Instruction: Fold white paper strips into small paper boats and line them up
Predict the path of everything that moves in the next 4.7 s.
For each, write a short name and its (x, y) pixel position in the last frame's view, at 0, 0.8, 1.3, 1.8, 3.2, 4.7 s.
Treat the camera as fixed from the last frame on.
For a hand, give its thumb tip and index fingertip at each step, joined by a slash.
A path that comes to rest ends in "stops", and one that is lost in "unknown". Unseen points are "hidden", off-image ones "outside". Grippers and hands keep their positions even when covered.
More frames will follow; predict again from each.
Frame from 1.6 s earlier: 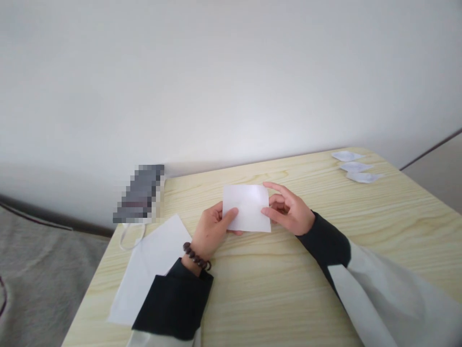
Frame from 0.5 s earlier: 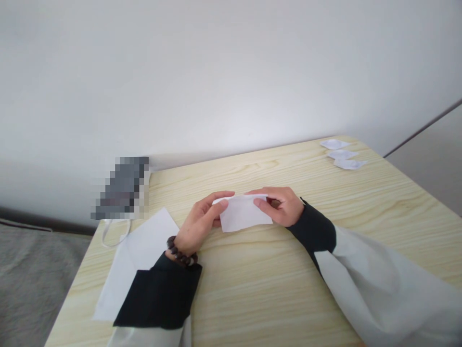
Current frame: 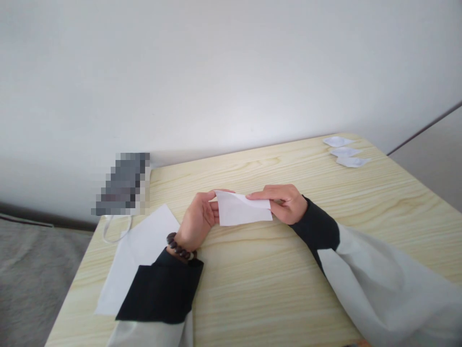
left hand: (221, 192)/(234, 195) (240, 209)/(239, 195) (239, 200)/(238, 198) (239, 204)/(239, 200) (237, 199)/(237, 199) (239, 202)/(239, 205)
right hand: (263, 201)/(246, 200) (268, 192)/(248, 189) (252, 204)/(249, 200) (253, 197)/(250, 200) (252, 198)/(249, 201) (253, 204)/(254, 207)

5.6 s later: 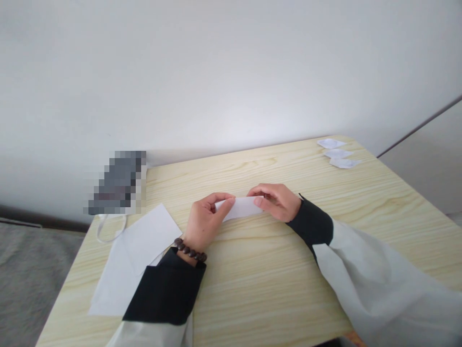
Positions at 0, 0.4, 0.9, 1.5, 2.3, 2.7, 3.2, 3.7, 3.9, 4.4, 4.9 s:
white paper piece for folding: (240, 207) (243, 213) (258, 206) (241, 206) (240, 203) (241, 204) (242, 204) (243, 203) (243, 203) (243, 202) (238, 210)
left hand: (235, 200)/(234, 201) (237, 205)/(236, 206) (231, 203)/(232, 204) (233, 203)/(232, 203) (230, 206)/(240, 193) (230, 208)/(243, 196) (230, 210)/(244, 195) (232, 209)/(244, 196) (231, 209)/(243, 195) (232, 209)/(244, 195) (240, 206)/(236, 198)
right hand: (252, 201)/(248, 201) (251, 206)/(249, 210) (262, 198)/(261, 204) (252, 199)/(253, 192) (255, 204)/(247, 203) (259, 202)/(247, 203) (259, 203)/(247, 204) (261, 203)/(250, 201) (262, 202)/(252, 203) (261, 200)/(250, 200) (250, 203)/(246, 196)

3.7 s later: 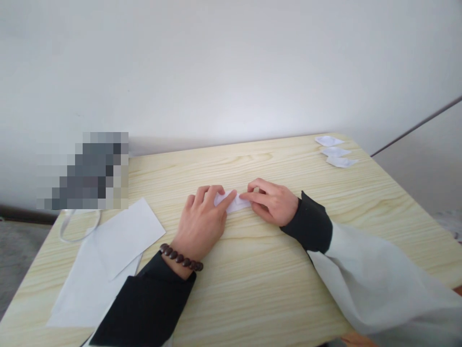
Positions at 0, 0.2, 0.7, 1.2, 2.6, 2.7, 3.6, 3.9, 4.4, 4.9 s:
white paper piece for folding: (234, 200) (234, 201) (234, 200) (229, 209) (232, 218) (234, 217) (229, 197) (230, 191) stops
left hand: (222, 208)/(236, 193) (221, 207)/(235, 192) (222, 207)/(236, 192) (231, 204)/(226, 196) (231, 202)/(234, 204) (230, 202)/(233, 202) (220, 198)/(223, 192) (225, 202)/(228, 199) (226, 206)/(231, 194) (225, 210)/(237, 196)
right hand: (254, 201)/(242, 199) (255, 201)/(244, 201) (253, 198)/(241, 198) (242, 202)/(238, 193) (239, 200)/(241, 200) (242, 197)/(241, 198) (237, 216)/(234, 207) (248, 193)/(241, 194) (244, 196)/(245, 198) (243, 192)/(248, 192)

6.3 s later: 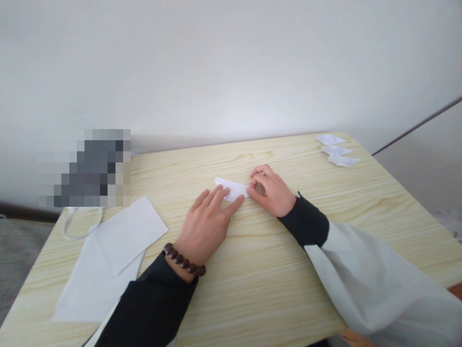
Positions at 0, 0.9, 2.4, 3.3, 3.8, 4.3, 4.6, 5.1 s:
left hand: (225, 212)/(243, 198) (227, 211)/(243, 199) (228, 213)/(240, 203) (229, 213)/(241, 204) (228, 214)/(242, 205) (228, 200)/(229, 187) stops
right hand: (250, 190)/(252, 192) (260, 190)/(252, 181) (247, 196)/(248, 180) (250, 195)/(249, 180) (252, 187)/(248, 178) (242, 195)/(241, 185) (241, 195)/(237, 185) (240, 197)/(240, 190)

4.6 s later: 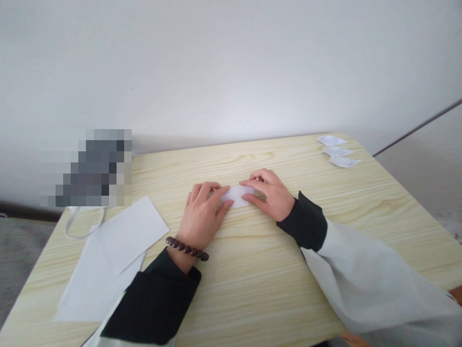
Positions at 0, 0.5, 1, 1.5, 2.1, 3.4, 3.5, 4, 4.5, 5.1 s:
left hand: (229, 201)/(229, 188) (229, 201)/(228, 186) (230, 201)/(234, 188) (231, 202)/(234, 197) (227, 206)/(236, 196) (226, 207)/(217, 202) (229, 203)/(220, 186) (223, 197)/(222, 191) (230, 202)/(227, 194) (229, 197)/(230, 193)
right hand: (242, 196)/(239, 185) (241, 198)/(241, 191) (242, 197)/(239, 189) (250, 195)/(242, 196) (251, 200)/(239, 195) (255, 199)/(248, 199) (252, 195)/(248, 195) (245, 192)/(245, 184) (249, 192)/(248, 186) (251, 197)/(250, 195)

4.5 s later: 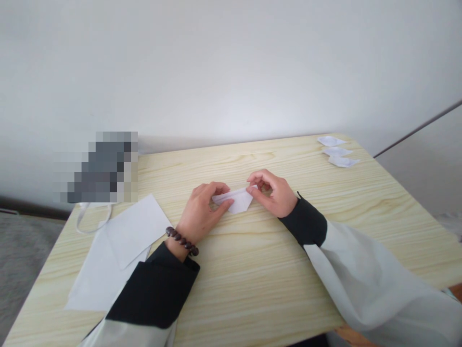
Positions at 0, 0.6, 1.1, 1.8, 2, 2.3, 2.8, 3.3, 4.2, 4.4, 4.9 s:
left hand: (231, 200)/(228, 192) (230, 194)/(231, 191) (237, 199)/(235, 194) (235, 200)/(233, 193) (237, 200)/(234, 189) (235, 198)/(234, 198) (228, 199)/(234, 193) (223, 197)/(228, 195) stops
right hand: (249, 190)/(249, 184) (251, 194)/(250, 193) (250, 203)/(245, 198) (253, 200)/(249, 200) (250, 201)/(245, 186) (246, 199)/(250, 201) (253, 194)/(250, 204) (254, 193)/(249, 196) (252, 192)/(244, 191) stops

